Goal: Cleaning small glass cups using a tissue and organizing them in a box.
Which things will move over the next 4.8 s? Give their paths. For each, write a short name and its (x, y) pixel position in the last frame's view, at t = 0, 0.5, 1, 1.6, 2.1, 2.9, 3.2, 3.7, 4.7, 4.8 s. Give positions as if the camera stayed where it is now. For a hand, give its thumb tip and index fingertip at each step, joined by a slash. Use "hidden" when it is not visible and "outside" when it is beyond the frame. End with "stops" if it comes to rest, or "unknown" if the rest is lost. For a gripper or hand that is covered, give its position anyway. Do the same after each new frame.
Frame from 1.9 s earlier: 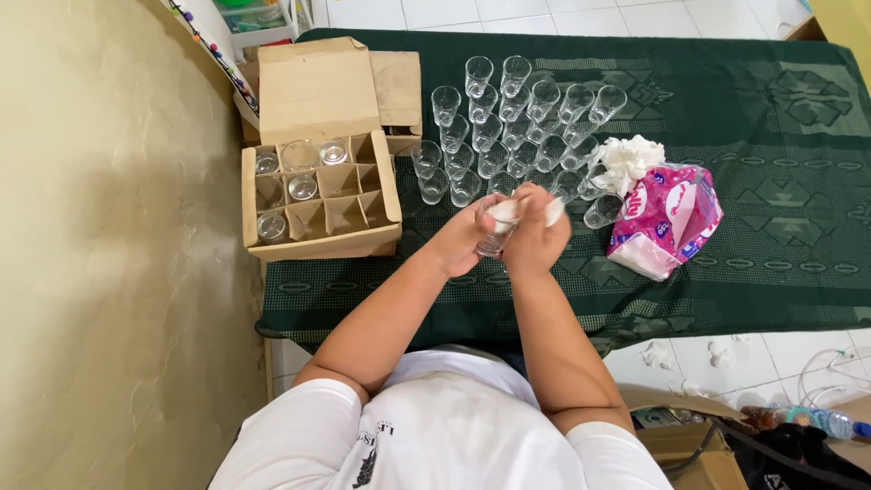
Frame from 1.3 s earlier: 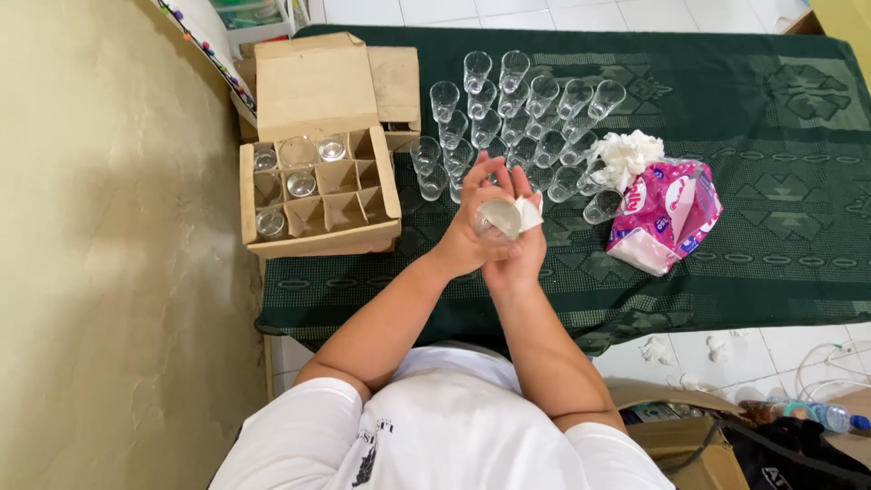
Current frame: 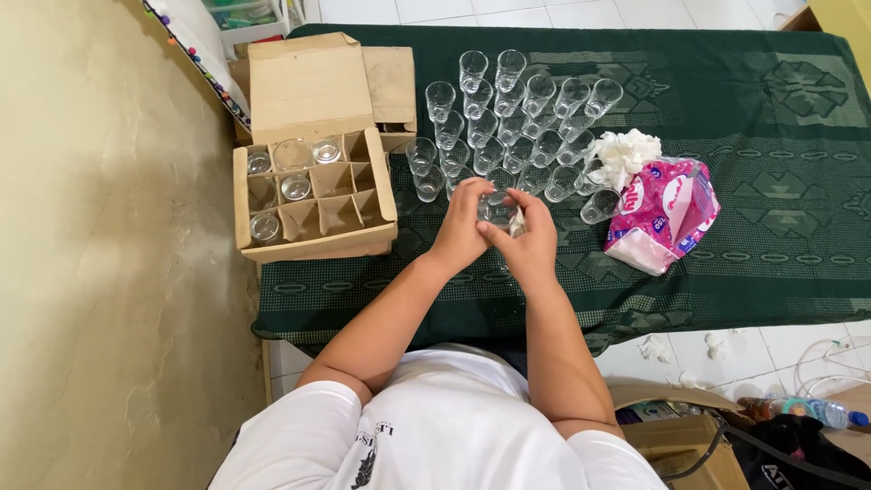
small clear glass cup: (497, 210) (572, 211) (575, 213) (571, 211) stops
small clear glass cup: (325, 151) (325, 151) (325, 151) (325, 151) (325, 151) (331, 147) (329, 150) (332, 143) (333, 119) (345, 115)
white tissue sheet: (517, 222) (581, 222) hidden hidden (520, 189) hidden hidden hidden (348, 117) (360, 119)
left hand: (500, 222)/(490, 192) (551, 250)/(557, 202) (559, 252)/(561, 205) (553, 251)/(556, 204) (500, 212)/(507, 177) (333, 158)/(330, 139) (321, 158)/(327, 145) (328, 145)/(327, 131) (320, 124)/(327, 91) (331, 124)/(336, 90)
right hand: (480, 227)/(511, 192) (554, 219)/(587, 196) (560, 221)/(593, 201) (553, 221)/(587, 199) (503, 179)/(506, 172) (341, 157)/(331, 129) (337, 156)/(329, 130) (335, 156)/(334, 124) (341, 126)/(343, 91) (347, 123)/(352, 82)

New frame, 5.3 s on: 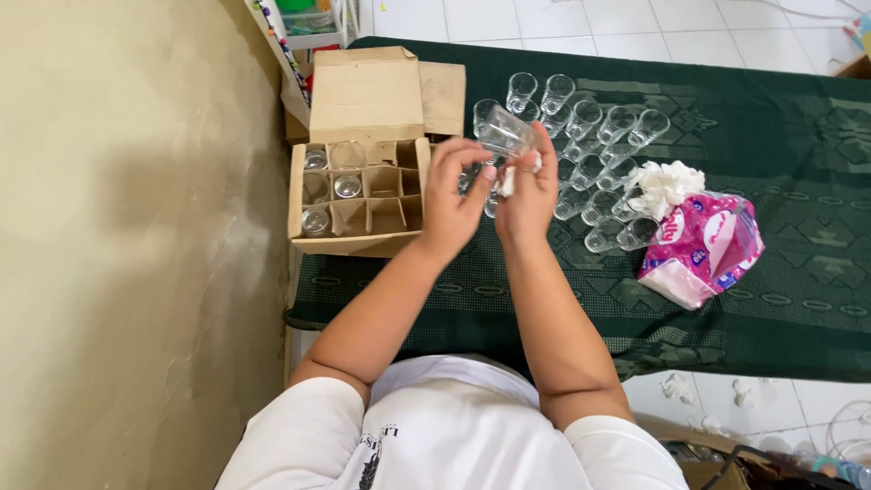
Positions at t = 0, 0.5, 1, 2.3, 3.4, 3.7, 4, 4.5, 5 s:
small clear glass cup: (505, 135) (534, 197) (532, 247) (520, 228) (527, 231) (518, 222) (529, 228) (529, 225) (528, 213)
white tissue sheet: (512, 177) (544, 237) (552, 233) (564, 224) (542, 205) (531, 211) (543, 218) stops
left hand: (492, 167)/(490, 152) (524, 195)/(522, 178) (525, 236)/(546, 228) (523, 226)/(519, 210) (528, 234)/(520, 204) (523, 230)/(508, 201) (520, 229)/(522, 200) (547, 253)/(528, 206) (539, 228)/(523, 195)
right hand: (535, 152)/(542, 124) (575, 229)/(558, 201) (560, 228)/(577, 241) (556, 232)/(576, 239) (554, 233)/(556, 213) (520, 247)/(534, 221) (550, 231)/(556, 199) (546, 239)/(561, 205) (545, 230)/(565, 199)

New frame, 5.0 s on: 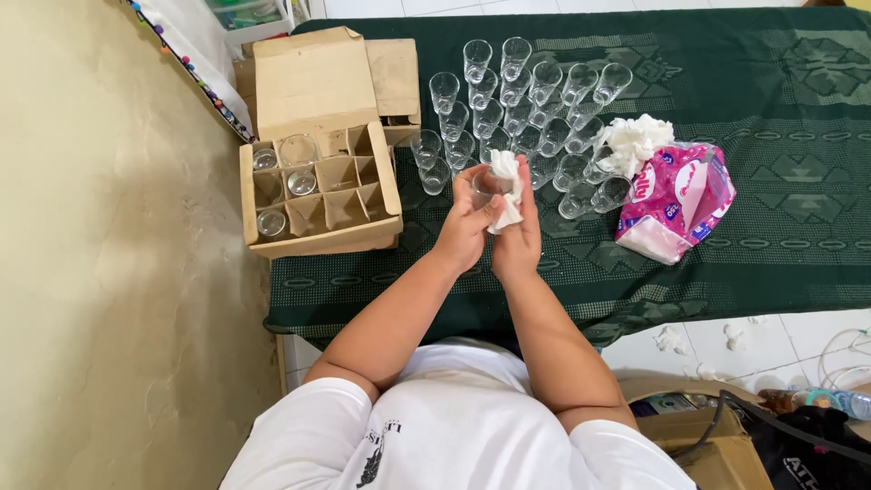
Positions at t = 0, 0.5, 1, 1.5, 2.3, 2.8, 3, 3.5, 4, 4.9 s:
small clear glass cup: (490, 189) (496, 186) (492, 183) (514, 215) (479, 201) (491, 208) (491, 205) (490, 213) (494, 200) (489, 209)
white tissue sheet: (506, 186) (517, 178) (518, 180) (522, 201) (487, 187) (502, 212) (504, 209) (502, 217) (502, 207) (494, 216)
left hand: (503, 203)/(485, 171) (508, 197)/(500, 166) (519, 200)/(502, 168) (540, 232)/(521, 189) (511, 214)/(486, 165) (486, 204)/(503, 181) (490, 197)/(502, 186) (497, 246)/(494, 194) (483, 181)/(490, 188) (480, 180)/(485, 192)
right hand: (510, 204)/(526, 169) (517, 201)/(543, 170) (515, 192)/(529, 168) (518, 193)/(518, 176) (503, 201)/(493, 195) (494, 229)/(485, 226) (479, 230)/(485, 221) (500, 226)/(496, 237) (479, 225)/(482, 230) (486, 227)/(490, 223)

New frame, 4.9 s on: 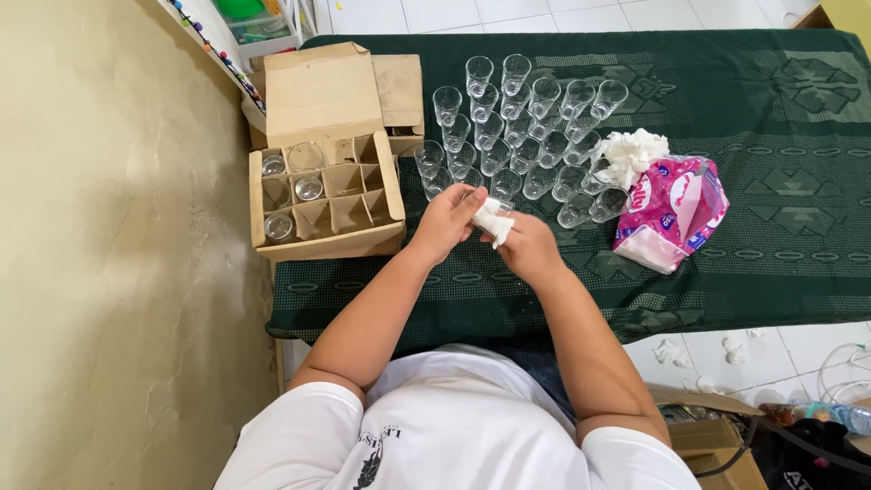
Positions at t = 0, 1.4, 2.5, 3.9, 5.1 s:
left hand: (480, 187)/(485, 198) (475, 196)/(483, 190) (472, 190)/(475, 232) (508, 235)/(508, 210) (497, 228)/(499, 204)
right hand: (485, 233)/(490, 229) (484, 236)/(492, 248) (495, 236)/(499, 246) (477, 247)/(476, 234) (494, 228)/(490, 223)

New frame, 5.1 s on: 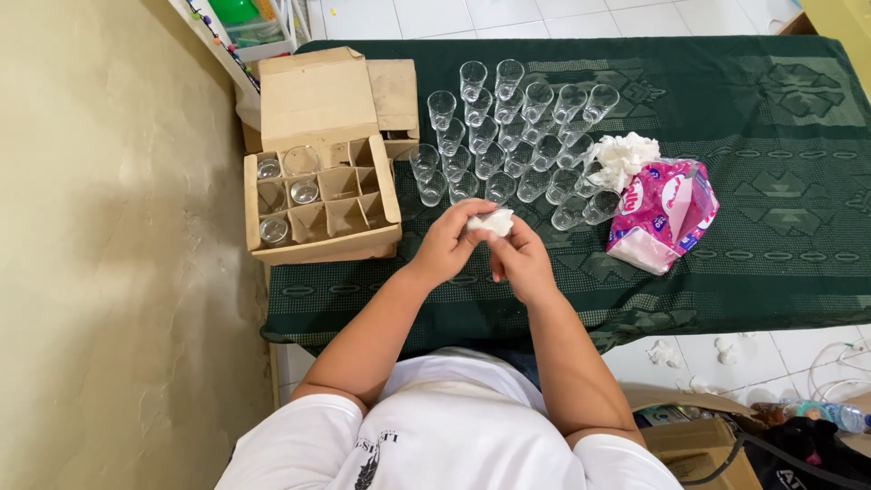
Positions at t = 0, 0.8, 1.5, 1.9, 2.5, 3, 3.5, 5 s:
small clear glass cup: (485, 225) (481, 233) (470, 235) (472, 235) (474, 213) (497, 226) (490, 232) (483, 237)
white tissue sheet: (493, 222) (482, 237) (473, 236) (498, 236) (488, 213) (517, 208) (507, 205) (489, 225)
left hand: (492, 231)/(495, 207) (469, 228)/(475, 216) (466, 210)/(475, 222) (472, 208)/(478, 218) (481, 214)/(480, 191) (489, 235)/(486, 207) (522, 262)/(490, 212) (508, 250)/(486, 217)
right hand: (490, 231)/(486, 226) (470, 266)/(465, 231) (467, 262)/(464, 235) (493, 249)/(492, 237) (509, 229)/(529, 203) (542, 220)/(524, 198) (526, 221)/(507, 204) (499, 231)/(485, 225)

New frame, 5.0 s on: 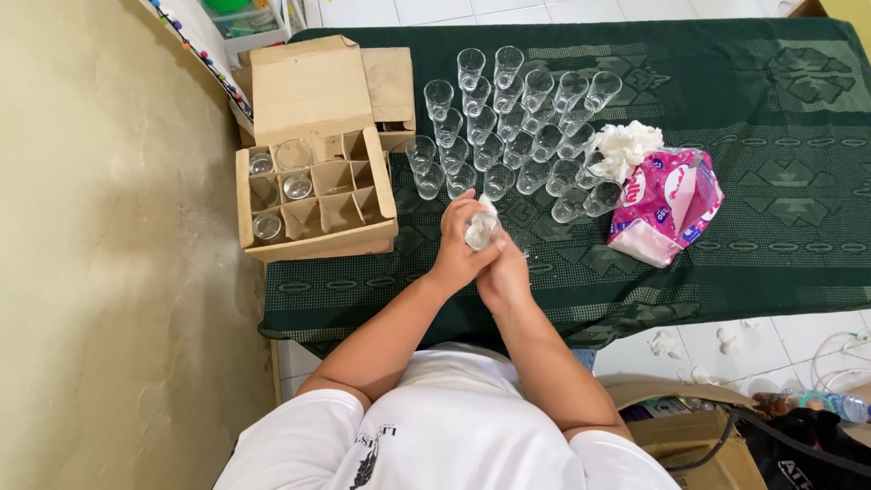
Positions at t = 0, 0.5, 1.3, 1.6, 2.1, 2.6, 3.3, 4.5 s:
small clear glass cup: (480, 230) (518, 208) (536, 204) stops
white tissue sheet: (486, 218) (526, 222) (550, 213) (546, 217) (510, 205) (444, 227) (409, 248) hidden
left hand: (505, 243)/(483, 210) (515, 222)/(507, 190) (533, 227)/(514, 192) (533, 228)/(521, 195) (500, 234)/(502, 205) (443, 266)/(436, 237) (298, 176)/(286, 160) (293, 177)/(286, 165)
right hand: (496, 224)/(482, 218) (526, 231)/(539, 205) (543, 219)/(558, 203) (544, 222)/(559, 204) (506, 221)/(510, 212) (448, 251)/(440, 239) (342, 171)/(327, 161) (300, 169)/(299, 160)

